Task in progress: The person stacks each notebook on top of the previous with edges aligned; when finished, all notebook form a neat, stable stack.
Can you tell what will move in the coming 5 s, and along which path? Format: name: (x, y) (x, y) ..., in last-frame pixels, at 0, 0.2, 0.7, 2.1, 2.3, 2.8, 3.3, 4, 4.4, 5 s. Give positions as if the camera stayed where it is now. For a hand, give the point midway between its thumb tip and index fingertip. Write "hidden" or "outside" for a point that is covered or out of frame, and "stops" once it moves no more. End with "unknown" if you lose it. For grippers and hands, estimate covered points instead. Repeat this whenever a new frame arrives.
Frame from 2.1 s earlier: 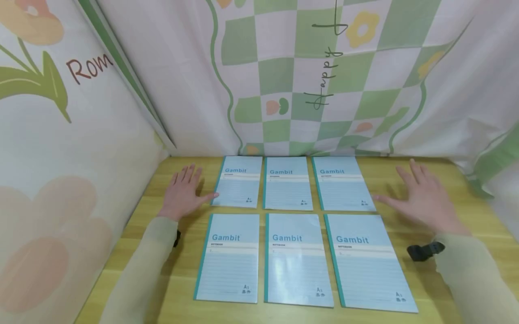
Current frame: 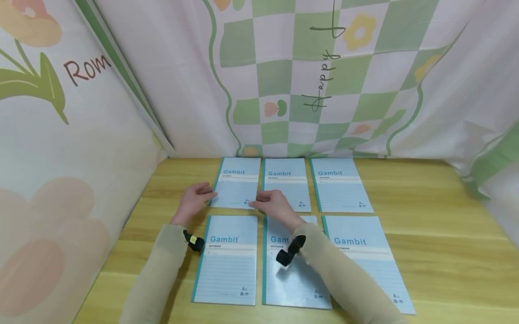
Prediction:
light blue Gambit notebook: (238, 183) (236, 182) (233, 183) (252, 180) (257, 181) (266, 183) (277, 183) (284, 183) stops
left hand: (223, 187) (223, 187) (227, 191) (241, 190) (244, 192) (253, 193) (264, 192) (272, 192) stops
right hand: (264, 197) (263, 198) (263, 197) (285, 192) (290, 193) (300, 196) (311, 196) (317, 195) stops

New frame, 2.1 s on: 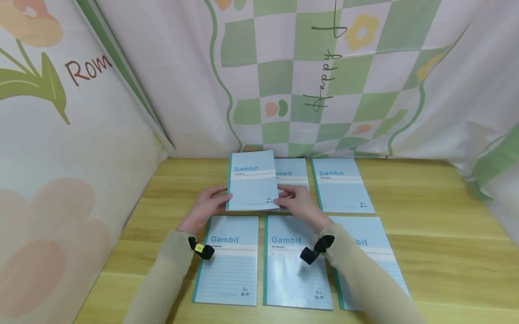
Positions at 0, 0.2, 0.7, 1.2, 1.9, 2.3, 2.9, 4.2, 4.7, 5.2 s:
light blue Gambit notebook: (253, 180) (258, 181) (267, 183) (278, 183) (285, 183) stops
left hand: (242, 190) (245, 192) (254, 193) (265, 192) (273, 192) (275, 191) (275, 192) (255, 185) (227, 199) (219, 215)
right hand: (286, 192) (291, 193) (301, 196) (312, 196) (318, 195) (320, 195) (320, 196) (319, 189) (303, 204) (284, 222)

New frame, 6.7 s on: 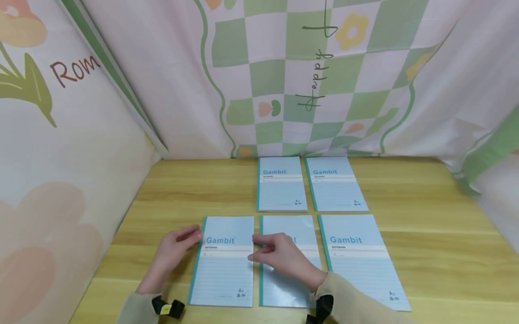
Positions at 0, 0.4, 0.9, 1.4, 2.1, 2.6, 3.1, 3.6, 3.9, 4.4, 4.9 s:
light blue Gambit notebook: (224, 258) (225, 259) (225, 257) (226, 246) (240, 234) (257, 223) (269, 208) (275, 201) (278, 196) (282, 188) (283, 182)
left hand: (210, 228) (212, 227) (213, 226) (212, 216) (225, 209) (240, 206) (254, 210) (259, 202) (263, 197) (268, 187) (270, 180)
right hand: (261, 247) (260, 247) (263, 240) (265, 239) (277, 227) (293, 214) (305, 203) (310, 197) (313, 193) (315, 186) (315, 180)

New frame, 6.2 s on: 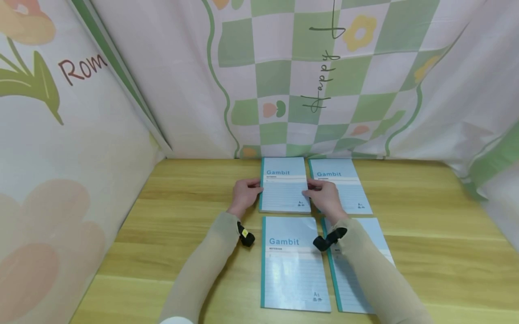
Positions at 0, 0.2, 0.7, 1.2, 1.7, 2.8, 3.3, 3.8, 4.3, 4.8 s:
left hand: (273, 183) (273, 183) (271, 180) (262, 184) (263, 205) (271, 236) (273, 239) (273, 236) (279, 236) (281, 237)
right hand: (316, 184) (316, 184) (317, 183) (324, 183) (328, 201) (328, 235) stops

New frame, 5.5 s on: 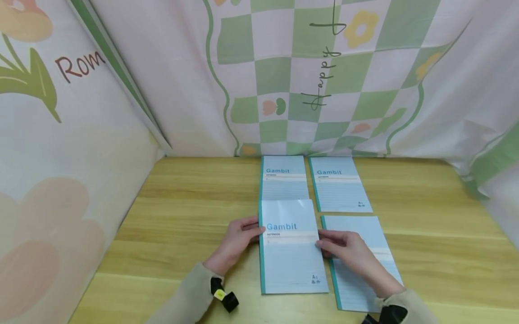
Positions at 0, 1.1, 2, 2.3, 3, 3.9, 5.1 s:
light blue Gambit notebook: (292, 245) (289, 210) (287, 185) stops
left hand: (275, 223) (272, 205) (272, 198) (272, 191) (272, 190) (273, 190) (291, 208)
right hand: (327, 237) (328, 217) (324, 194) (322, 189) (317, 190) (317, 191) (361, 199)

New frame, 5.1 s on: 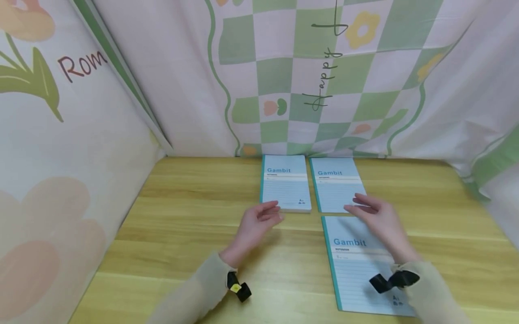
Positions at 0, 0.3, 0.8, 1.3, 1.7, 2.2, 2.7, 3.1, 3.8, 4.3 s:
light blue Gambit notebook: (365, 263) (365, 263) (365, 263) (365, 263) (366, 262) (370, 262) (372, 263) (370, 262) (358, 249) (346, 245)
left hand: (291, 208) (302, 224) (329, 243) (339, 249) (340, 250) (339, 242) (348, 243) (345, 244) (334, 234) (323, 230)
right hand: (361, 200) (378, 207) (393, 223) (397, 230) (396, 232) (396, 232) (396, 233) (396, 233) (391, 238) (379, 235)

